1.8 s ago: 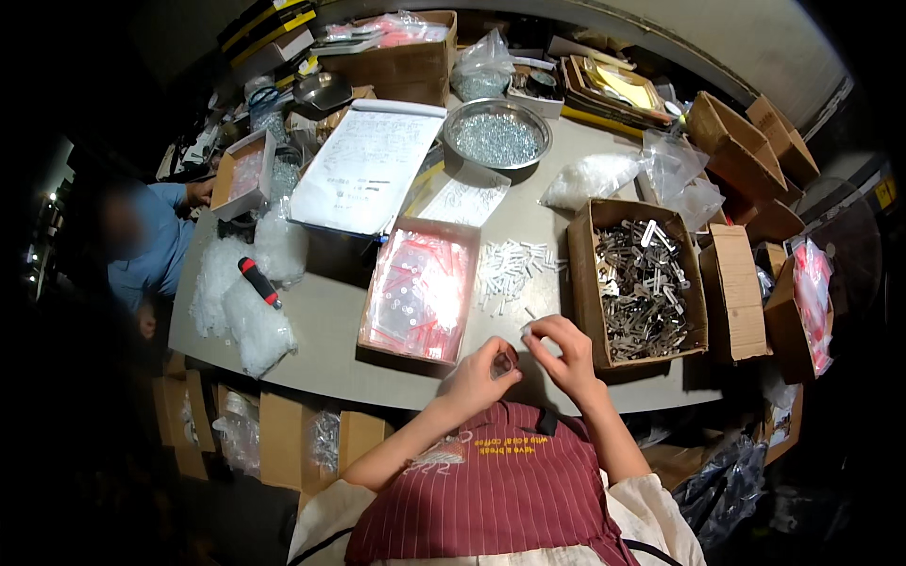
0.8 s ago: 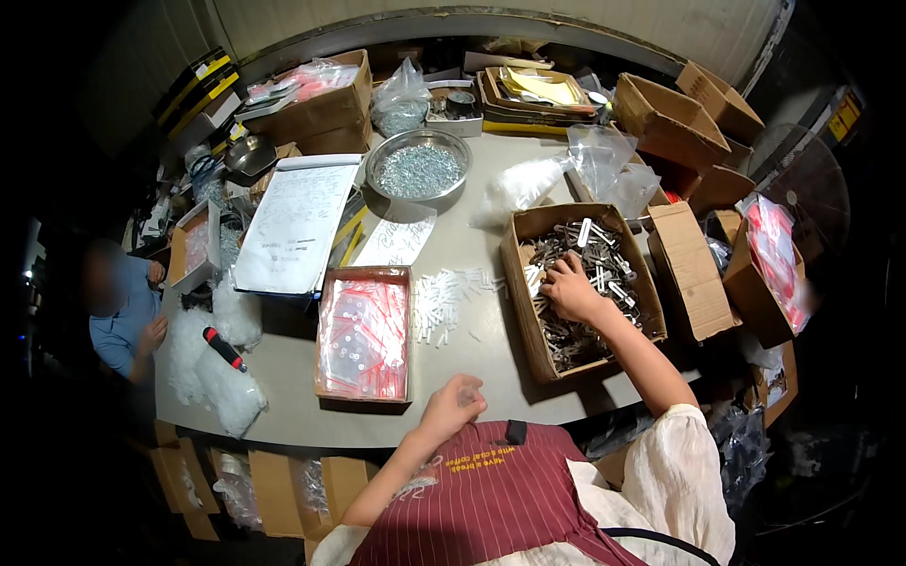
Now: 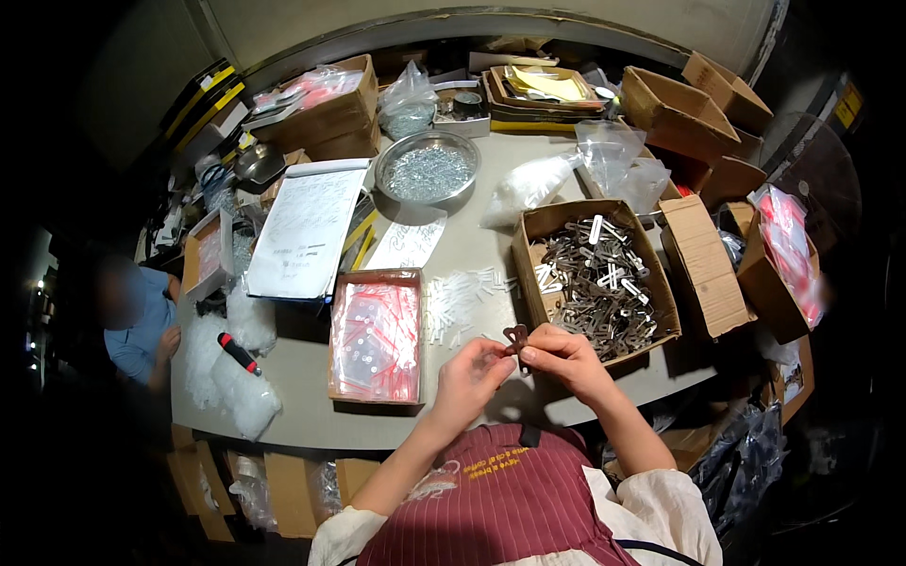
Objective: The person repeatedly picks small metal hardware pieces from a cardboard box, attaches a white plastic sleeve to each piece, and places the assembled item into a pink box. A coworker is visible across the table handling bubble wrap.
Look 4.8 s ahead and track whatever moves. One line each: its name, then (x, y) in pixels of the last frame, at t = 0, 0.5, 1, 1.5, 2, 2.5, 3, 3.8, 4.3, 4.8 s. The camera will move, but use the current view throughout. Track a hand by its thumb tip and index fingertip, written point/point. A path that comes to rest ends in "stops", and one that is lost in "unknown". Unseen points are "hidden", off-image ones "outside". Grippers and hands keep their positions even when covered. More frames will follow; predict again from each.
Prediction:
small clear zip bag: (495, 362) (466, 379) (483, 381) (482, 376) (491, 357) (461, 363) (393, 392) (307, 505) hidden hidden
small clear zip bag: hidden hidden hidden hidden hidden hidden hidden (387, 346) (398, 393) (453, 432)
slotted metal bracket: (515, 344) (488, 354) (483, 379) (480, 375) (490, 361) (439, 382) (393, 401) hidden hidden hidden
slotted metal bracket: (522, 348) (518, 340) (524, 338) (484, 368) (496, 360) (445, 382) (398, 400) hidden hidden hidden
left hand: (509, 363)/(505, 354) (490, 367)/(485, 370) (510, 382)/(501, 362) (495, 374)/(493, 349) (479, 358)/(479, 343) (452, 354)/(449, 351) (371, 387)/(379, 383) (307, 450)/(308, 444) (400, 403)/(405, 396) (464, 413)/(439, 429)
right hand: (528, 355)/(518, 355) (520, 353)/(513, 351) (525, 355)/(524, 350) (492, 378)/(492, 364) (508, 348)/(508, 338) (466, 360)/(471, 346) (410, 383)/(418, 375) (394, 333)/(390, 328) (427, 379)/(409, 361) (474, 328)/(481, 323)

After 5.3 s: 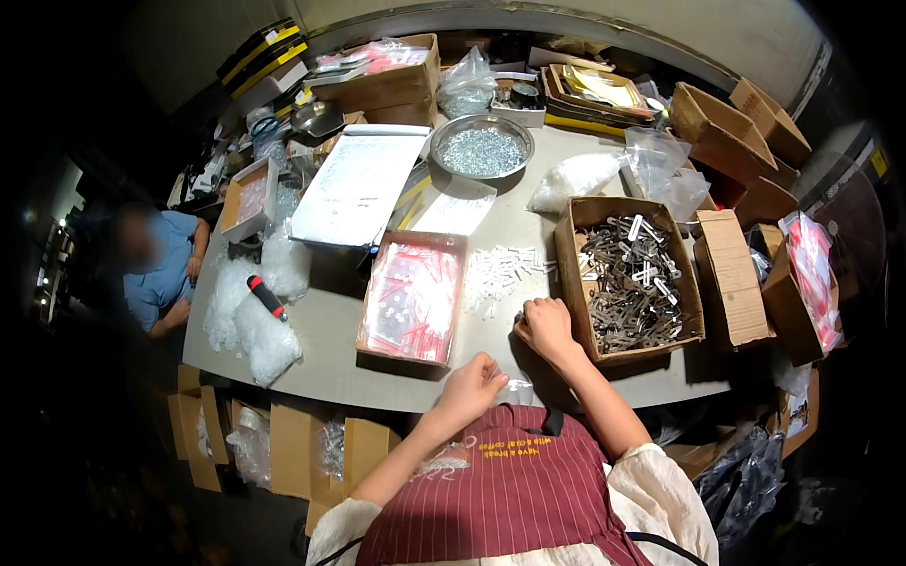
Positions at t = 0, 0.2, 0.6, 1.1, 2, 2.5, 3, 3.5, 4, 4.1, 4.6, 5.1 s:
small clear zip bag: (514, 388) (502, 367) (500, 365) (523, 356) (521, 357) (498, 362) (490, 361) (495, 362) (508, 356) (507, 355) hidden hidden
pair of slotted metal brackets: hidden hidden hidden hidden hidden hidden (579, 255) (593, 247) hidden hidden hidden (489, 367)
few white plastic sleeves: (520, 318) (516, 330) (517, 356) (550, 332) hidden hidden hidden hidden hidden hidden hidden hidden
left hand: (503, 374)/(491, 374) (491, 349)/(490, 345) (493, 338)/(494, 331) (526, 356)/(513, 351) (520, 361)/(517, 345) (513, 365)/(508, 357) (506, 360)/(496, 350) (510, 364)/(502, 355) (518, 359)/(511, 350) (517, 359)/(509, 349) (526, 352)/(515, 344) (516, 356)/(510, 333)
right hand: (524, 323)/(531, 317) (522, 340)/(526, 336) (523, 364)/(524, 358) (551, 343)/(553, 327) (548, 363)/(531, 349) (588, 259)/(590, 259) (584, 252)/(586, 249) (592, 249)/(596, 242) (595, 251)/(595, 246) (596, 251)/(595, 247) (569, 270)/(574, 265) (511, 344)/(515, 337)

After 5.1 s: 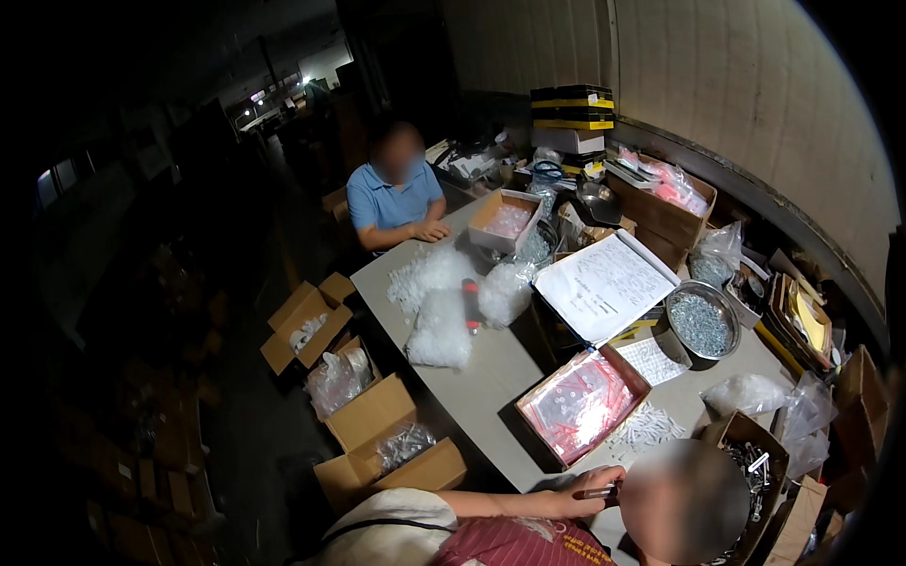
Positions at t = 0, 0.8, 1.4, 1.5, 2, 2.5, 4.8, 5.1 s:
small clear zip bag: hidden hidden (619, 485) (619, 485) (570, 488) (438, 421) hidden hidden
pair of slotted metal brackets: (595, 492) (616, 495) (618, 490) (616, 491) (519, 461) (439, 427) hidden hidden
left hand: (614, 499)/(624, 480) (605, 505)/(624, 494) (620, 472)/(625, 465) (620, 471)/(622, 463) (570, 468)/(569, 463) (423, 403)/(427, 405) (535, 474)/(530, 461) (531, 473)/(549, 455)
right hand: (623, 488)/(629, 486) (624, 513)/(621, 499) (636, 491)/(647, 485) (635, 486)/(648, 475) (583, 487)/(588, 484) (583, 415)/(604, 396) (545, 489)/(541, 466) (537, 513)/(534, 480)

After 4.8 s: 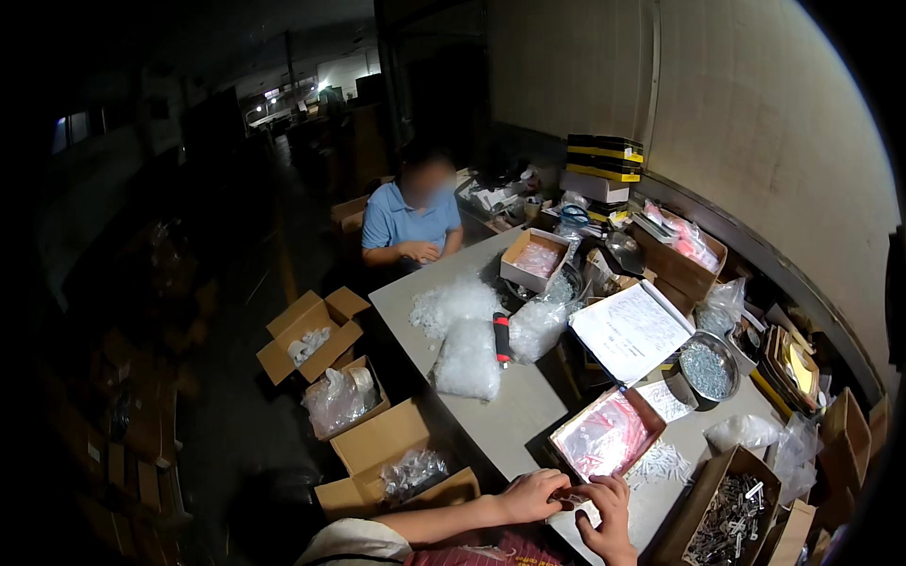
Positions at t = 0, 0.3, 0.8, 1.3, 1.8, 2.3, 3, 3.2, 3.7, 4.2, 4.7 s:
small clear zip bag: (573, 501) (574, 509) (578, 506) (593, 511) (615, 514) (620, 520) (628, 529) (620, 525) (600, 496) (597, 500) (598, 507)
left hand: (567, 502)/(562, 490) (562, 501)/(583, 483) (573, 512)/(576, 501) (594, 516)/(595, 507) (617, 522)/(619, 513) (618, 538)/(630, 523) (623, 534)/(639, 520) (615, 531)/(629, 518) (611, 509)/(605, 500) (608, 512)/(602, 506) (609, 519)/(604, 511)
right hand: (580, 514)/(579, 493) (565, 538)/(563, 508) (640, 487)/(676, 470) (645, 480)/(649, 474) (657, 487)/(663, 478) (650, 531)/(640, 514) (622, 557)/(621, 529) (613, 552)/(615, 527) (732, 487)/(735, 480) (725, 485)/(728, 477) (712, 480)/(722, 468)

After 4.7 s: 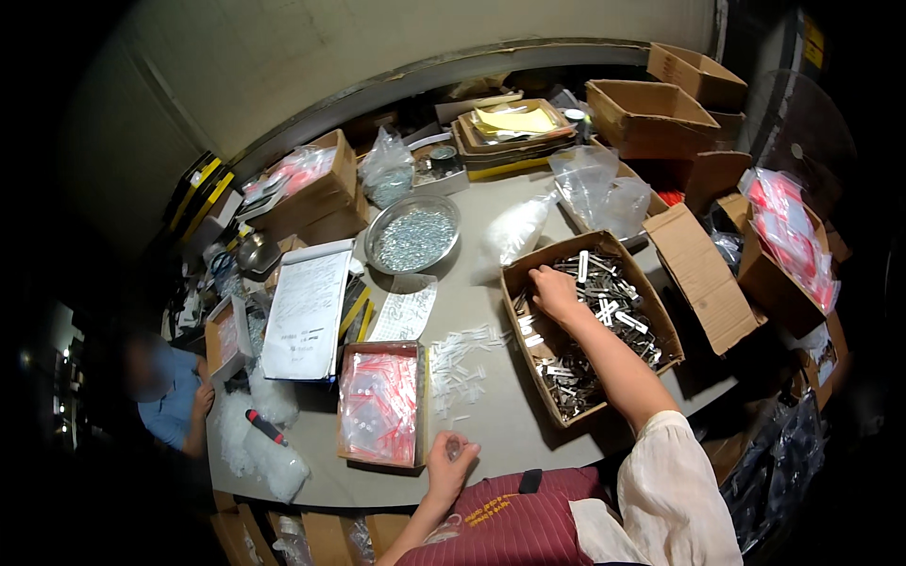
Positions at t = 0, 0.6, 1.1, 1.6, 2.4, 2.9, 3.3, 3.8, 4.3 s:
small clear zip bag: (454, 450) (468, 434) (444, 439) (456, 443) (462, 435) (427, 415) (415, 414) (412, 429) (376, 449)
pair of slotted metal brackets: hidden hidden (460, 376) (459, 449) (468, 438) (431, 414) (418, 417) (416, 437) (390, 452)
left hand: (476, 446)/(464, 445) (478, 431)/(466, 427) (460, 429)/(446, 427) (466, 435)/(454, 420) (466, 441)/(471, 413) (389, 402)/(395, 393) (397, 412)/(394, 396) (392, 414)/(394, 411) (355, 440)/(359, 439)
right hand: (536, 297)/(532, 278) (549, 274)/(545, 253) (475, 357)/(475, 347) (468, 433)/(473, 421) (466, 433)/(460, 424) (444, 395)/(444, 384) (430, 406)/(429, 394) (412, 416)/(418, 400) (395, 433)/(400, 427)

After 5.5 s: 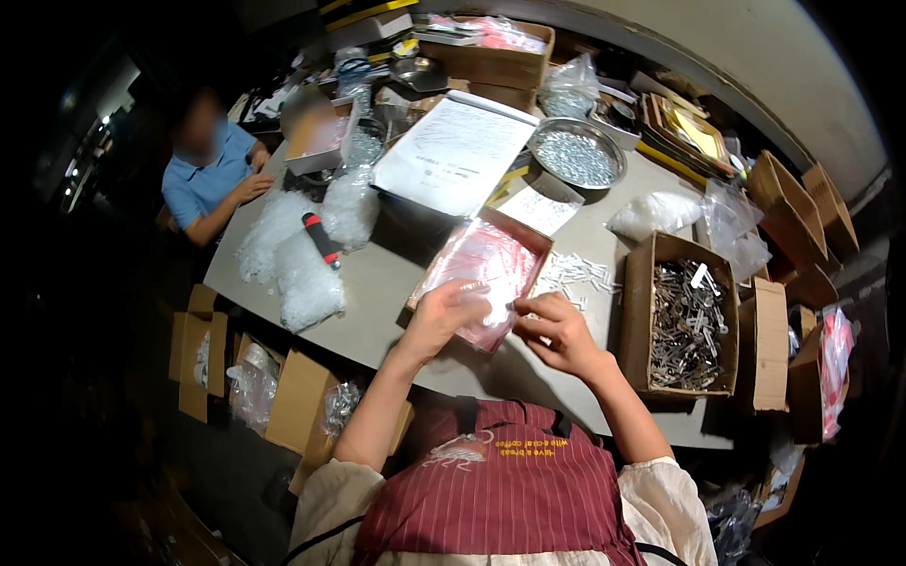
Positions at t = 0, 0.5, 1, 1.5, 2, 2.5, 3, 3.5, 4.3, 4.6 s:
small clear zip bag: (490, 320) (487, 330) (493, 340) (556, 356) (582, 369) (571, 369) (542, 366) (539, 359) (548, 368) (549, 369)
few white plastic sleeves: hidden hidden (575, 336) (585, 352) hidden hidden hidden hidden hidden hidden
left hand: (482, 304)/(485, 289) (489, 316)/(495, 306) (508, 336)/(510, 327) (553, 358)/(549, 345) (575, 374)/(592, 353) (580, 377)/(580, 364) (556, 370)/(551, 361) (555, 365)/(551, 355) (565, 374)/(562, 367) (565, 373)/(561, 364)
right hand: (528, 336)/(517, 323) (580, 305)/(594, 304) (579, 341)/(586, 342) (589, 361)/(595, 348) (602, 401)/(589, 369) (653, 327)/(649, 314) (640, 290)/(640, 285) (633, 280)/(628, 273) (617, 287)/(614, 280) (628, 284)/(628, 280)

